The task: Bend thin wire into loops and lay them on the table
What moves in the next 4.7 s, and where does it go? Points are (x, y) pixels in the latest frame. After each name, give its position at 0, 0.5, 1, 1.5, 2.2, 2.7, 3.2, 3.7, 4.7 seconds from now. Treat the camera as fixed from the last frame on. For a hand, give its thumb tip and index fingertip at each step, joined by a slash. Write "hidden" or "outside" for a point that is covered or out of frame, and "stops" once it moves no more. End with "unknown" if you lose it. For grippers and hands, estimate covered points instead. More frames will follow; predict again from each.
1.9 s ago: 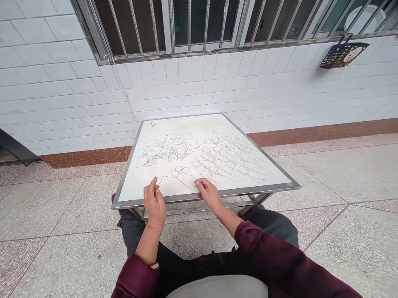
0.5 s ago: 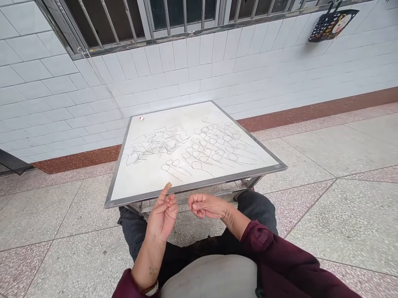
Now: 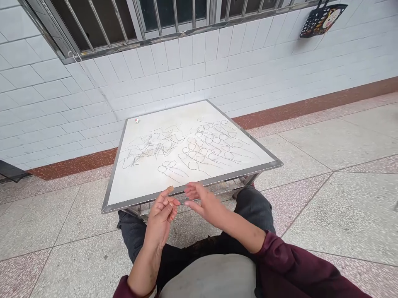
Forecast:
thin dark wire: (181, 202) (187, 203) (190, 202) (183, 205) (185, 208) (186, 207) (185, 207) (186, 206) (189, 207)
left hand: (175, 201)/(173, 189) (182, 204)/(177, 187) (188, 205)/(176, 184) (183, 202)/(167, 182) (187, 208)/(187, 193) (184, 209)/(188, 191) (181, 208)/(187, 192) (181, 209)/(187, 193) (179, 212)/(187, 193)
right hand: (190, 200)/(189, 187) (192, 203)/(191, 207) (193, 201)/(188, 198) (186, 211)/(182, 211) (186, 213)/(181, 216) (188, 208)/(186, 214) (188, 206)/(187, 214) (189, 206)/(186, 209) (198, 208)/(198, 217)

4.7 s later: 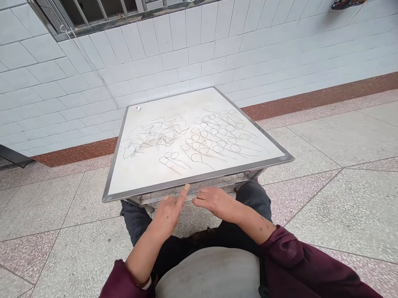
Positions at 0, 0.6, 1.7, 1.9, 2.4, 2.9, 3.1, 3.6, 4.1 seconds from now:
left hand: (179, 206)/(188, 187) (178, 203)/(195, 185) (182, 196)/(176, 183) (183, 197)/(176, 183) (187, 201)/(182, 188) (189, 202)/(183, 189) (187, 202)/(182, 188) (188, 204)/(183, 191) (187, 204)/(184, 192)
right hand: (199, 202)/(199, 211) (188, 200)/(187, 201) (191, 195)/(193, 201) (192, 194)/(193, 200) (190, 197)/(192, 196) (189, 197)/(193, 197) (189, 197)/(191, 198) (188, 198)/(191, 200) (188, 198)/(189, 203)

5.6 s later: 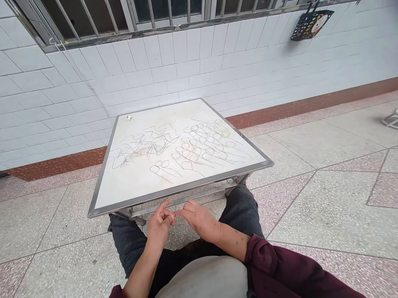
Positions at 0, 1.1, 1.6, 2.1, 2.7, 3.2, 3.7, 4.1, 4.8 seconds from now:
thin dark wire: (175, 214) (180, 204) (180, 202) (178, 206) (177, 207) (177, 206) (176, 206) (173, 210) (167, 201)
left hand: (176, 213)/(173, 201) (168, 209)/(168, 189) (176, 201)/(166, 184) (173, 206)/(167, 191) (173, 208)/(167, 193) (173, 208)/(166, 193) (175, 210)/(167, 192) (174, 215)/(168, 195) (163, 206)/(154, 192)
right hand: (183, 215)/(178, 218) (190, 201)/(188, 198) (184, 194)/(181, 193) (181, 201)/(181, 196) (178, 205)/(182, 199) (177, 203)/(182, 199) (177, 202)/(174, 197) (175, 203)/(171, 207) (178, 190)/(172, 185)

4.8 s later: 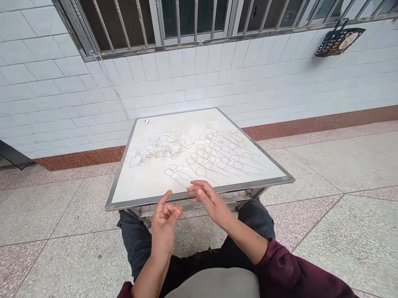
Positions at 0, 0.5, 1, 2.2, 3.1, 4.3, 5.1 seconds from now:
thin dark wire: (183, 203) (174, 202) (168, 188) (162, 179) stops
thin dark wire: hidden hidden hidden hidden (137, 164) (165, 176) (186, 198)
left hand: (179, 207)/(171, 193) (169, 203)/(158, 192) (164, 183)/(158, 179) (143, 184)/(140, 175) (132, 169)/(131, 162) (164, 188)/(159, 177) (183, 199)/(189, 199)
right hand: (196, 193)/(189, 188) (183, 215)/(180, 213) (178, 192)/(175, 193) (172, 191)/(168, 191) (202, 232)/(199, 239) (187, 200)/(178, 196) (196, 195)/(192, 196)

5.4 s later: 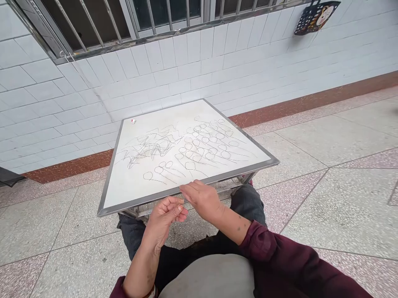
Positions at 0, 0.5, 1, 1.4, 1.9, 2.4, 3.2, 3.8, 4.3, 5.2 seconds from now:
thin dark wire: (183, 199) (180, 196) (179, 197) (179, 204) (180, 205) (173, 205) (176, 202) (176, 203) (177, 204) hidden
left hand: (183, 203)/(183, 203) (178, 203)/(175, 187) (177, 206)/(168, 185) (178, 207)/(165, 184) (177, 206)/(169, 185) (171, 202)/(156, 184) (170, 207)/(175, 191) (171, 208)/(174, 189) (163, 213)/(173, 190) (168, 217)/(187, 200)
right hand: (185, 190)/(184, 193) (186, 190)/(185, 191) (184, 192)/(180, 189) (179, 201)/(175, 198) (180, 202)/(176, 200) (175, 208)/(175, 209) (180, 203)/(177, 207) (183, 205)/(181, 208) (189, 204)/(186, 208) (177, 215)/(180, 224)

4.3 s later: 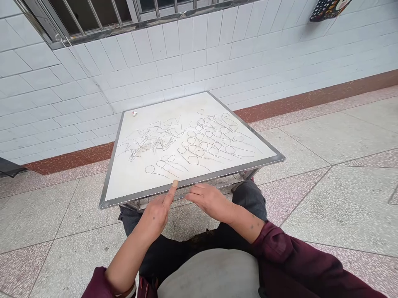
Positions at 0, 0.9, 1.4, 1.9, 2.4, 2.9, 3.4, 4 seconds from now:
left hand: (164, 207)/(176, 184) (170, 211)/(190, 195) (170, 217)/(192, 200) (170, 221)/(187, 203) (142, 212)/(159, 188) (158, 209)/(178, 187) (174, 206)/(186, 192) (176, 197)/(163, 181)
right hand: (191, 198)/(189, 202) (180, 209)/(182, 219) (182, 215)/(182, 223) (184, 217)/(174, 221) (201, 195)/(193, 194) (178, 205)/(174, 202) (179, 203)/(184, 204) (177, 204)/(178, 200)

